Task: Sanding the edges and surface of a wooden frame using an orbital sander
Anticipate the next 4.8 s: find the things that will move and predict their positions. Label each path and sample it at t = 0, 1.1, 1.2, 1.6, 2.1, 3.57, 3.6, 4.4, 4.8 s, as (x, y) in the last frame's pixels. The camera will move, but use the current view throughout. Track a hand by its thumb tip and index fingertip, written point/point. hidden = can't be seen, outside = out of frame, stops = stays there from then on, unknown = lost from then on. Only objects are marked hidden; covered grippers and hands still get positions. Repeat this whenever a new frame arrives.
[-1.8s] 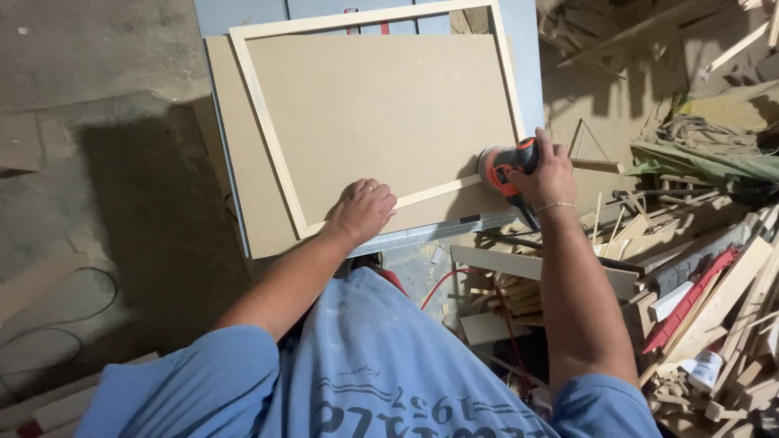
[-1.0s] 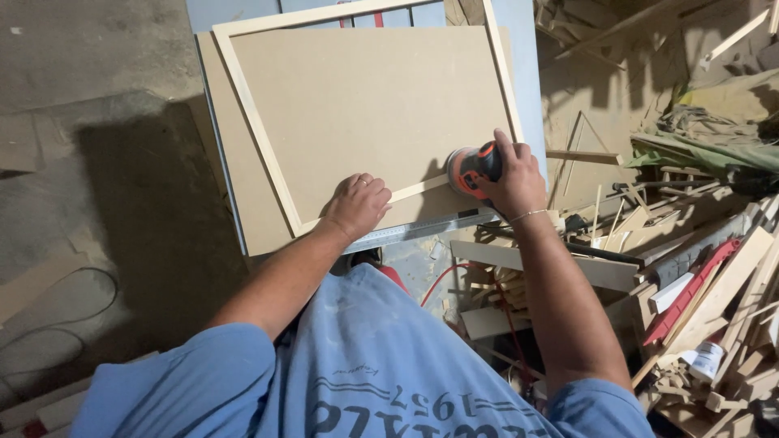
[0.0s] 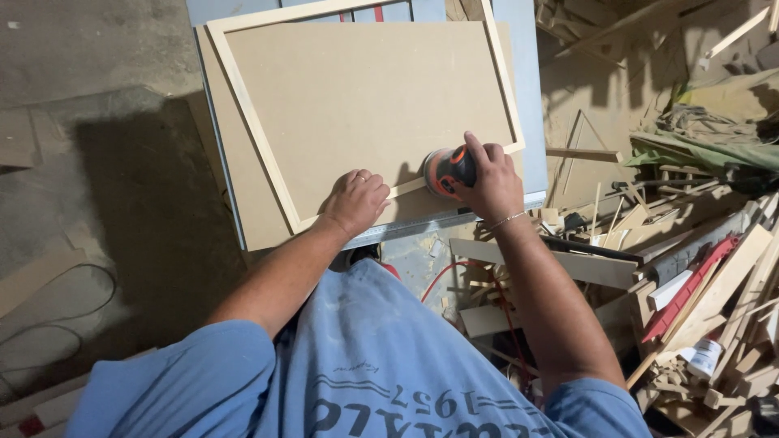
orange and black orbital sander: (450, 170) (429, 175) (433, 175) (455, 167) (488, 160) (465, 163) (463, 165) (448, 170) (442, 171)
right hand: (456, 190)/(468, 136) (436, 197)/(446, 142) (438, 197)/(450, 141) (458, 186)/(477, 133) (490, 173)/(518, 124) (469, 179)/(491, 127) (466, 180)/(488, 128) (452, 188)/(470, 136) (446, 191)/(462, 137)

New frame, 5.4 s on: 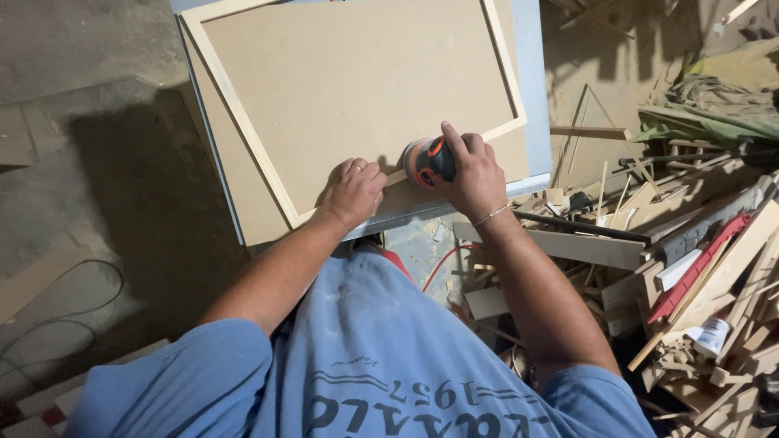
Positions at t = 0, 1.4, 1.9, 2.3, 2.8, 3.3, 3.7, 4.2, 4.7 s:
orange and black orbital sander: (430, 161) (413, 171) (428, 165) (434, 161) (412, 167) (417, 162) (448, 146) (419, 158) (414, 162)
left hand: (381, 189)/(375, 188) (363, 205)/(355, 163) (369, 199)/(355, 160) (370, 198)/(357, 159) (363, 202)/(357, 159) (364, 198)/(367, 172) stops
right hand: (435, 183)/(446, 125) (420, 194)/(426, 138) (434, 186)/(446, 129) (439, 182)/(455, 125) (418, 190)/(425, 133) (424, 185)/(434, 127) (451, 164)/(472, 107) (422, 182)/(436, 123) (414, 185)/(428, 127)

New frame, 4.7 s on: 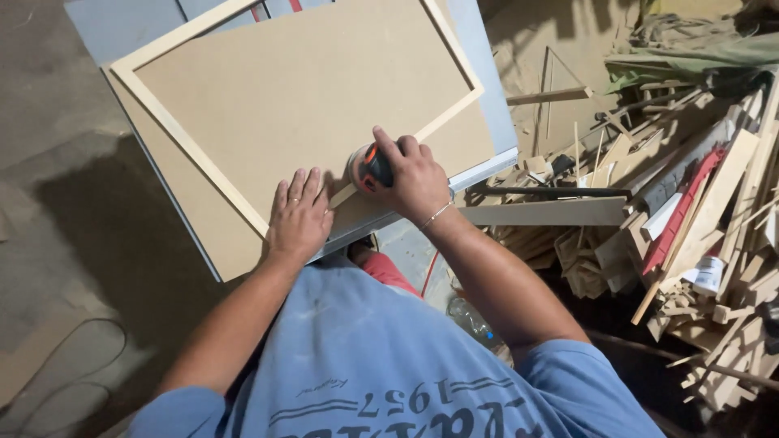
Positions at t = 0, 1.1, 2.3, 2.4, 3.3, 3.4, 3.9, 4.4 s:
orange and black orbital sander: (372, 167) (441, 118) (373, 163) (368, 164) (366, 180) (359, 186) (342, 204) (370, 177)
light rectangular wooden frame: (304, 90) (304, 88) (304, 88) (299, 87) (325, 98) stops
left hand: (330, 214)/(329, 185) (337, 212)/(335, 183) (335, 212)/(329, 191) (332, 212)/(324, 186) (303, 199)/(287, 165) (303, 199)/(286, 165) (302, 198)/(287, 165) (295, 200)/(293, 168)
right hand: (377, 190)/(378, 131) (444, 122)/(463, 66) (377, 182)/(380, 123) (373, 183)/(375, 124) (374, 202)/(372, 143) (368, 208)/(363, 150) (355, 226)/(338, 173) (379, 196)/(377, 139)

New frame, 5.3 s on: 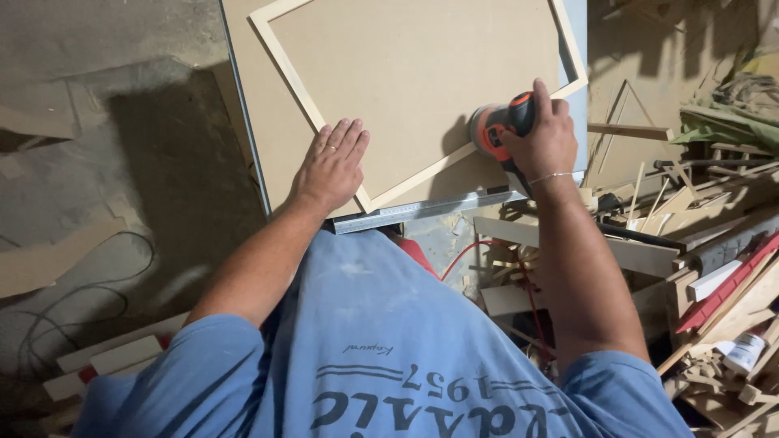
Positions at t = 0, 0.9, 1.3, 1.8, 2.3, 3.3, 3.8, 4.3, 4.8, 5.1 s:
orange and black orbital sander: (502, 125) (435, 161) (407, 181) (443, 160) (481, 136) (468, 151) (418, 176) (435, 166) (473, 147) (495, 133)
right hand: (504, 138)/(538, 83) (436, 182)/(451, 124) (412, 208)/(413, 152) (446, 183)/(462, 125) (485, 153)/(512, 96) (467, 171)/(496, 117) (418, 198)/(432, 145) (437, 188)/(455, 133) (474, 167)/(504, 113) (497, 149)/(531, 94)

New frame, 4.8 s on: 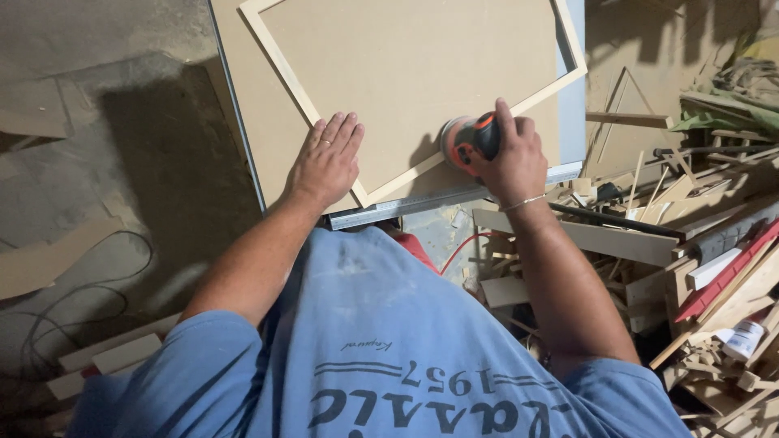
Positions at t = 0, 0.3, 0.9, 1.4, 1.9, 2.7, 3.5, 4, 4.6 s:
orange and black orbital sander: (470, 140) (493, 125) (513, 117) (479, 126) (450, 144) (433, 164) (428, 170) (449, 141) (453, 138)
light rectangular wooden frame: (411, 64) (412, 64) (411, 61) (408, 54) (409, 48) (410, 48) (389, 49) (399, 51) (396, 49)
left hand: (355, 161)/(361, 129) (354, 160)/(361, 129) (349, 181)/(351, 152) (368, 183)/(354, 166) (388, 185)/(370, 161) (383, 172)/(392, 132) (392, 158)/(377, 114) (393, 168)/(377, 119) (390, 168)/(377, 118)
right hand: (472, 160)/(501, 105) (494, 141)/(528, 85) (517, 128)/(549, 74) (485, 142)/(506, 84) (454, 167)/(471, 106) (440, 187)/(450, 128) (435, 196)/(443, 138) (452, 164)/(470, 103) (456, 159)/(475, 100)

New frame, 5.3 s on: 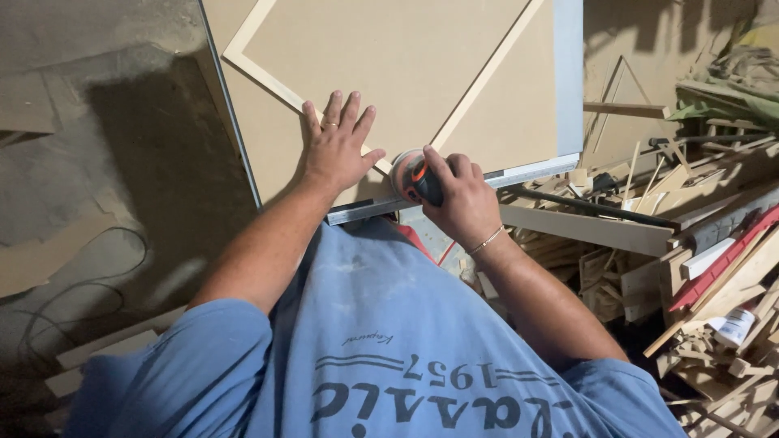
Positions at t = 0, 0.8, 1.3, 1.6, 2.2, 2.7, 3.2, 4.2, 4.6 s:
orange and black orbital sander: (416, 178) (408, 177) (407, 179) (414, 183) (440, 146) (447, 141) (415, 184) (443, 146) (424, 173)
right hand: (428, 207)/(427, 149) (418, 206)/(415, 148) (417, 209)/(412, 151) (424, 212)/(420, 156) (442, 168)/(459, 111) (450, 166)/(464, 103) (424, 215)/(423, 156) (445, 172)/(468, 111) (433, 200)/(440, 142)

